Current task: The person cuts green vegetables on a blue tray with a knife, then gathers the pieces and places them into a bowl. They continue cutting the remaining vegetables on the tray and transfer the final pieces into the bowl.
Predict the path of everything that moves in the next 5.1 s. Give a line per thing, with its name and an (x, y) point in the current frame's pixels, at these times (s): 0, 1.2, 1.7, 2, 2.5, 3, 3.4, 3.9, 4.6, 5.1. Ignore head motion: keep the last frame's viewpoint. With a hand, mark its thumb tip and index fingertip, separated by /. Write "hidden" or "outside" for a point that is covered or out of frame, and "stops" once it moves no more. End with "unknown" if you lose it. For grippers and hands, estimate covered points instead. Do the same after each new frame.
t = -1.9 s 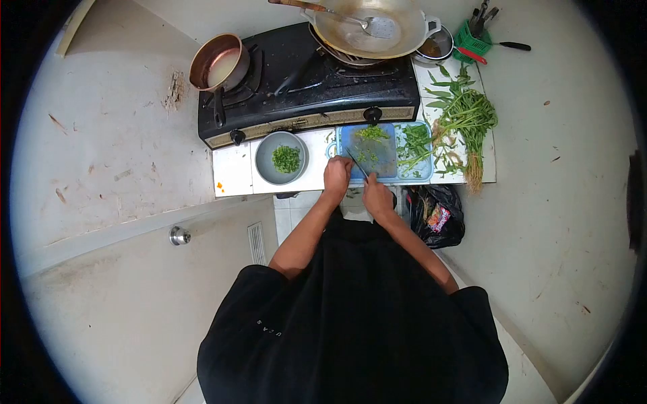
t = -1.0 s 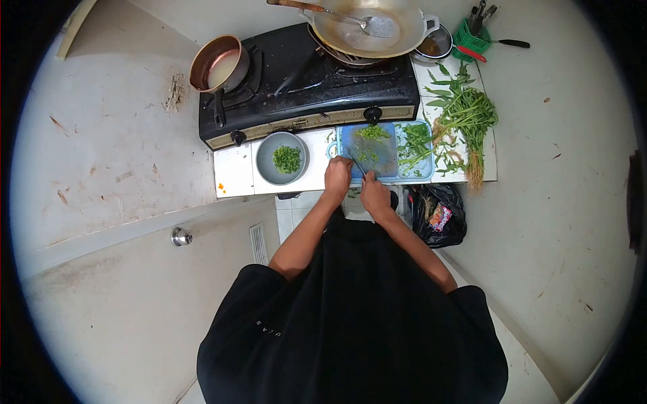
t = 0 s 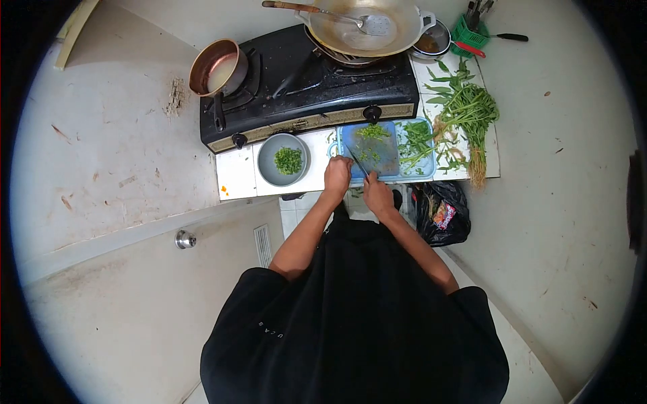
kitchen knife: (360, 166) (361, 168) (384, 169) (377, 176) (385, 145) (439, 179) (449, 185) (444, 182) (443, 182) (419, 171)
small bunch of green stems: (412, 159) (412, 159) (412, 159) (412, 159) (417, 156) (421, 153) (419, 150) (421, 156) (396, 144) (363, 163)
left hand: (350, 161)/(350, 160) (352, 162)/(350, 159) (355, 150)/(357, 148) (347, 151)/(349, 149) (347, 155)/(346, 152) (425, 159)/(421, 153) (418, 151)/(417, 152) (422, 158)/(421, 157) (404, 141)/(402, 139) (366, 154)/(364, 157)
right hand: (364, 178)/(371, 177) (366, 183)/(373, 181) (388, 183)/(394, 183) (388, 182)/(396, 181) (392, 155)/(399, 156) (436, 194)/(437, 199) (445, 197)/(445, 203) (442, 193)/(441, 199) (441, 195)/(441, 200) (421, 184)/(423, 189)

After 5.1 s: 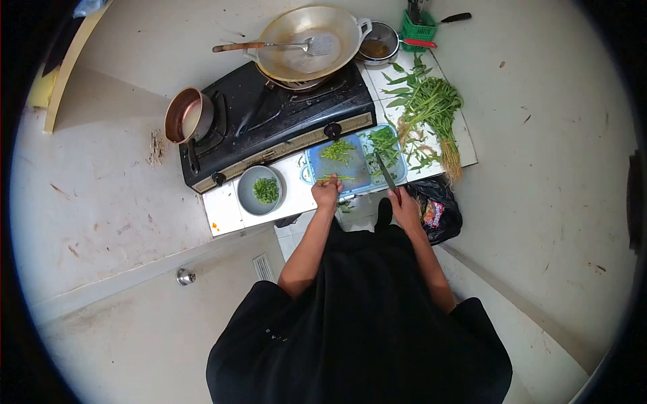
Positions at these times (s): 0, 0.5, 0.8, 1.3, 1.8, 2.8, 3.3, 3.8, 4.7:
kitchen knife: (387, 176) (378, 179) (380, 178) (375, 187) (369, 189) (355, 191) (343, 167) (357, 165) (350, 170)
small bunch of green stems: (337, 179) (341, 176) (343, 174) (344, 173) (341, 176) (329, 172) (319, 183) (331, 170) (331, 169)
left hand: (335, 171)/(335, 174) (338, 177)/(335, 169) (340, 177)/(340, 173) (340, 177)/(338, 175) (339, 178)/(338, 171) (326, 166)/(325, 165) (315, 180)/(315, 179) (328, 167)/(327, 166) (328, 168)/(326, 168)
right hand: (390, 189)/(395, 193) (381, 191)/(387, 190) (383, 191)/(388, 192) (378, 200)/(385, 202) (373, 201)/(382, 203) (362, 200)/(371, 199) (347, 175)/(356, 174) (363, 172)/(373, 172) (358, 175)/(365, 171)

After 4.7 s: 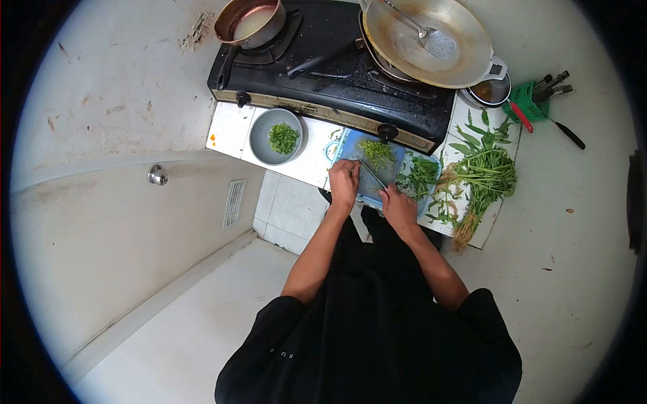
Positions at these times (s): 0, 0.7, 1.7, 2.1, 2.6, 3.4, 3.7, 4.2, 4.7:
kitchen knife: (377, 179) (373, 177) (366, 173) (364, 167) (366, 176) stops
right hand: (380, 189)/(389, 190) (377, 191)/(385, 188) (371, 188)/(380, 187) (368, 180)/(377, 179) (371, 189)/(381, 189) stops

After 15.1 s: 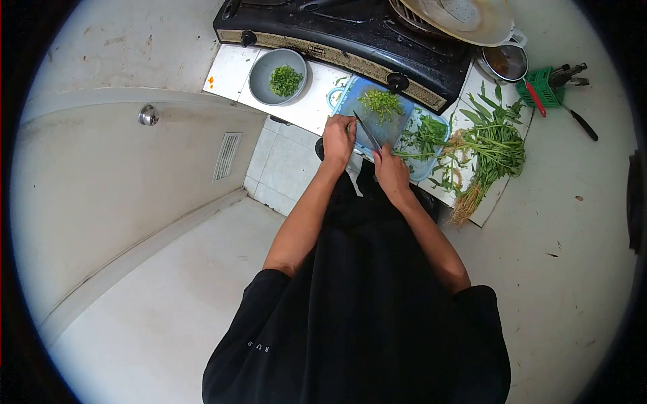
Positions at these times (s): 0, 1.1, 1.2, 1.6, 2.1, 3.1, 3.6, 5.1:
kitchen knife: (369, 135) (368, 131) (366, 129) (366, 122) (368, 134) (366, 138) (368, 122) (367, 133)
right hand: (374, 150)/(384, 149) (372, 148)/(381, 148) (372, 144)/(381, 144) (369, 136)/(379, 134) (372, 149)/(381, 150) (369, 152)/(379, 153) (371, 137)/(380, 136) (371, 148)/(381, 146)

